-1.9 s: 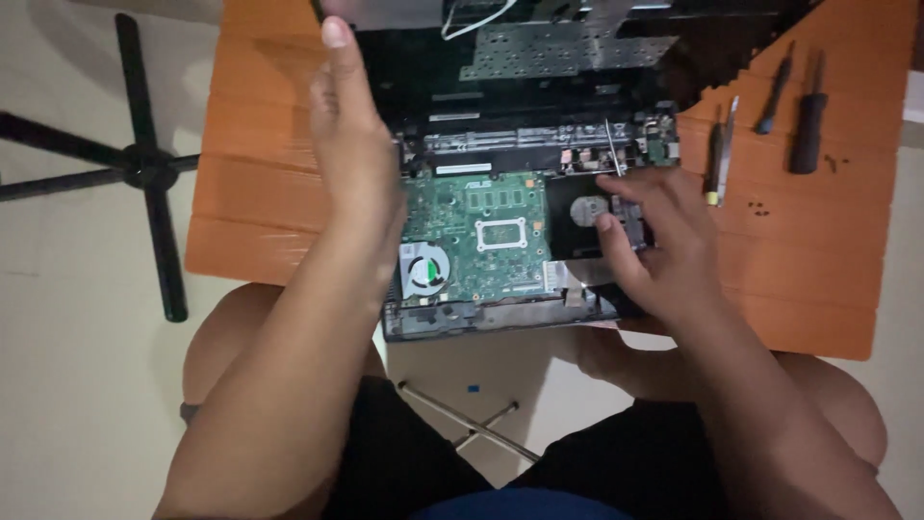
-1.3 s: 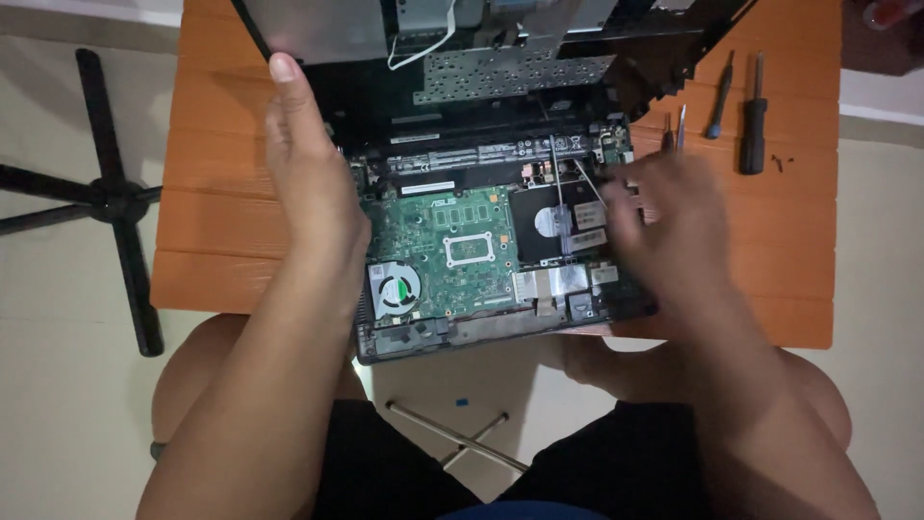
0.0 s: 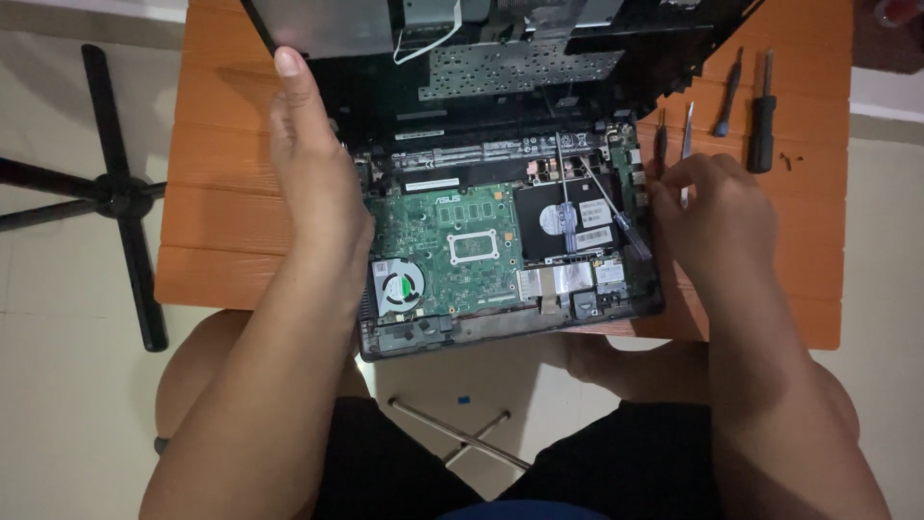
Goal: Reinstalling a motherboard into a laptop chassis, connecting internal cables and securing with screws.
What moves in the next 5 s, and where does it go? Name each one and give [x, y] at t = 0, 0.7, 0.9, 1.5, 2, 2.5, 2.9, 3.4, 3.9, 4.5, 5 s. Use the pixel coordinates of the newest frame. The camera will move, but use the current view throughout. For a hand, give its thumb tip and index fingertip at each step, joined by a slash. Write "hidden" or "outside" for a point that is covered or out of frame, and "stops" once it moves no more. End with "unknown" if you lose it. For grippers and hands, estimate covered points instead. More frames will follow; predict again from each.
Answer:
black precision screwdriver with yellow cap: [661, 150] [669, 146] [680, 147] [623, 189] [530, 218] [512, 217] [509, 241] [504, 251] [499, 255] [487, 258] [470, 261]
left hand: [282, 66]/[312, 67] [279, 69]/[314, 57] [281, 72]/[321, 65] [280, 68]/[332, 78] [282, 69]/[334, 77] [281, 68]/[330, 73] [285, 72]/[332, 83] [283, 81]/[332, 81] [374, 160]/[234, 76] [529, 272]/[534, 253] [519, 268]/[518, 258]
right hand: [656, 184]/[671, 190] [703, 162]/[696, 155] [748, 143]/[734, 119] [682, 160]/[677, 153] [565, 223]/[575, 206] [551, 237]/[549, 216] [546, 234]/[526, 233] [529, 240]/[515, 244] [524, 246]/[509, 255] [507, 267]/[499, 258] [495, 263]/[512, 272]

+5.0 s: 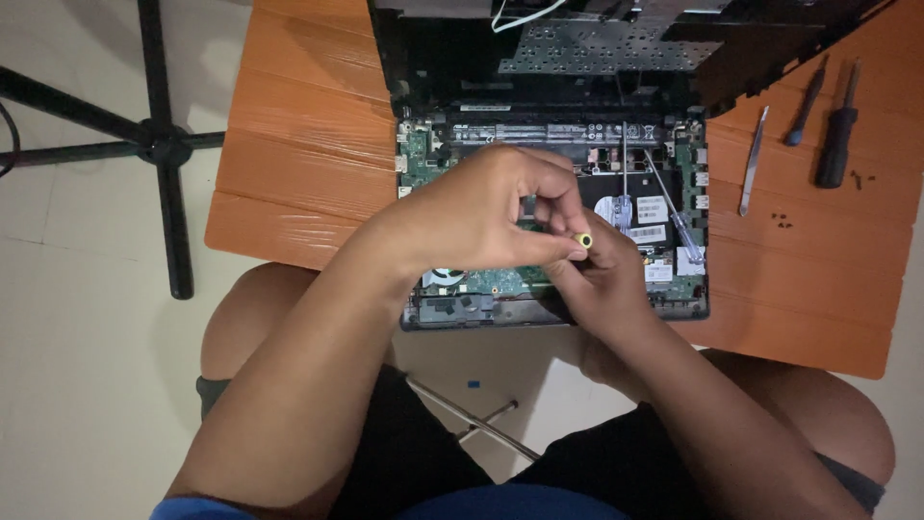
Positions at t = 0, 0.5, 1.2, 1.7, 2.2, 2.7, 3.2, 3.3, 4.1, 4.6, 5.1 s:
left hand: [580, 253]/[581, 243] [576, 255]/[575, 243] [579, 259]/[575, 248] [573, 260]/[569, 243] [575, 265]/[568, 247] [575, 259]/[565, 239] [567, 259]/[557, 242] [565, 261]/[557, 241] [571, 269]/[574, 247] [571, 276]/[574, 254] [570, 270]/[566, 252]
right hand: [545, 246]/[560, 258] [536, 248]/[545, 248] [549, 253]/[555, 253] [552, 248]/[548, 241] [542, 248]/[543, 243] [535, 260]/[532, 230] [535, 262]/[550, 245] [529, 263]/[546, 247] [535, 263]/[546, 252] [532, 267]/[546, 255] [536, 262]/[537, 258]

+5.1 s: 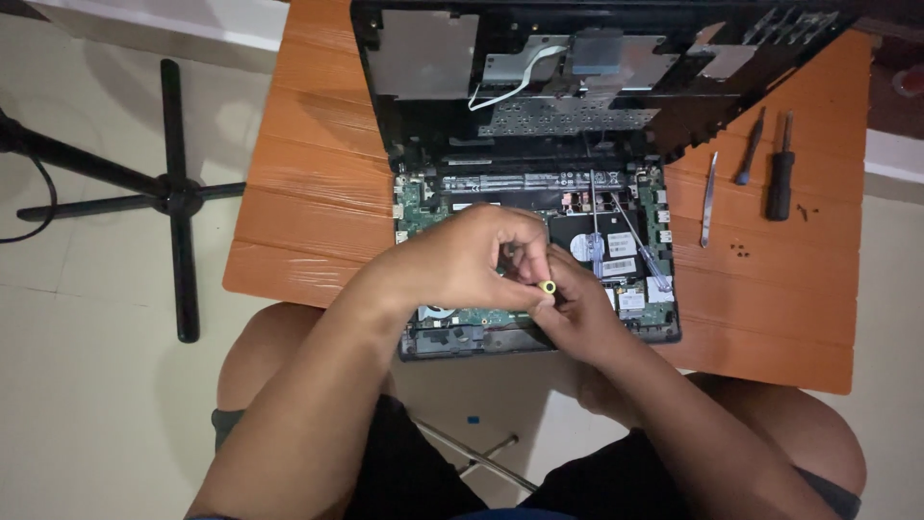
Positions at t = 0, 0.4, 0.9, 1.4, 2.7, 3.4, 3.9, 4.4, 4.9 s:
black precision screwdriver with yellow cap: [530, 282] [530, 287] [529, 275] [531, 272] [529, 269] [530, 273] [529, 267] stops
left hand: [544, 298]/[539, 283] [543, 306]/[542, 288] [546, 295]/[537, 276] [547, 286]/[541, 274] [543, 287]/[541, 274] [544, 290]/[543, 274] [543, 287]/[541, 273] [536, 278]/[535, 264] [535, 279]/[536, 264]

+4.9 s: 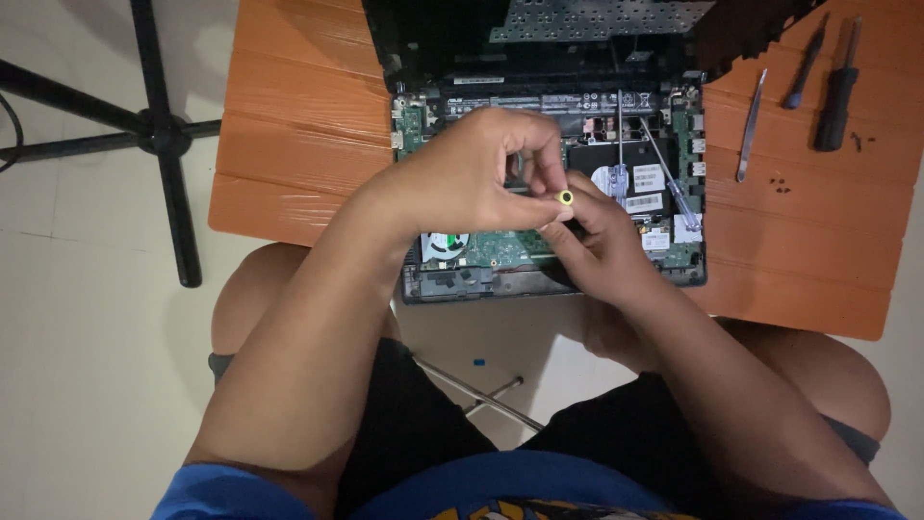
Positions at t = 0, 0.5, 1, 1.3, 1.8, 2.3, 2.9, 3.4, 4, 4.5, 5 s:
black precision screwdriver with yellow cap: [543, 199] [545, 199] [545, 197] [547, 194] [548, 198] [515, 135] [518, 139] [520, 138] [530, 141] stops
left hand: [556, 214]/[558, 197] [560, 215]/[559, 197] [562, 211]/[561, 192] [566, 209]/[560, 187] [570, 166]/[550, 156] [487, 67]/[481, 67] [492, 70]/[484, 66] [496, 70]/[487, 66] [506, 76]/[496, 74] stops
right hand: [542, 218]/[533, 219] [538, 218]/[536, 218] [513, 231]/[533, 211] [505, 227]/[530, 209] [515, 234]/[514, 220] [516, 234]/[510, 222] [527, 239]/[510, 227] [529, 233]/[517, 221] [514, 232]/[519, 224] [519, 235]/[516, 222] [526, 236]/[517, 222]

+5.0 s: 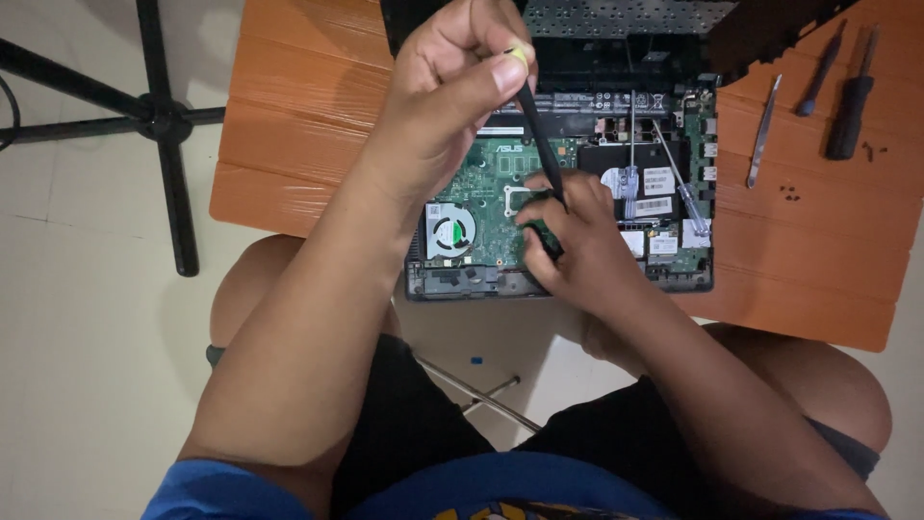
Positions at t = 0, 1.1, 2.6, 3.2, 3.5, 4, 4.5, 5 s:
black precision screwdriver with yellow cap: [541, 139] [547, 140] [544, 219] [526, 237] stops
left hand: [518, 70]/[512, 68] [527, 74]/[522, 69] [547, 185]/[547, 196] [545, 192]/[518, 206] [544, 196]/[535, 200] [537, 201]/[531, 207] stops
right hand: [530, 237]/[523, 222] [518, 228]/[522, 221] [625, 170]/[627, 169] [852, 203]/[840, 219] [812, 194]/[806, 202] [799, 191]/[794, 189] [801, 194]/[798, 189] [807, 194]/[800, 187]

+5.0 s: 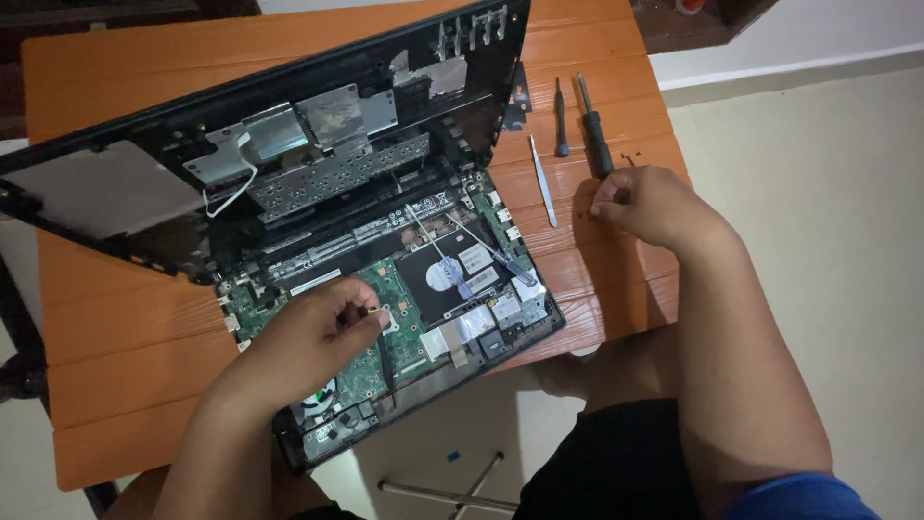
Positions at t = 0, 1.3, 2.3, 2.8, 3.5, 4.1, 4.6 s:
right hand: [603, 209]/[600, 203] [613, 195]/[603, 199] [600, 209]/[596, 204] [603, 206]/[601, 204] [604, 206]/[601, 200] [604, 208]/[601, 203] [615, 192]/[607, 196]

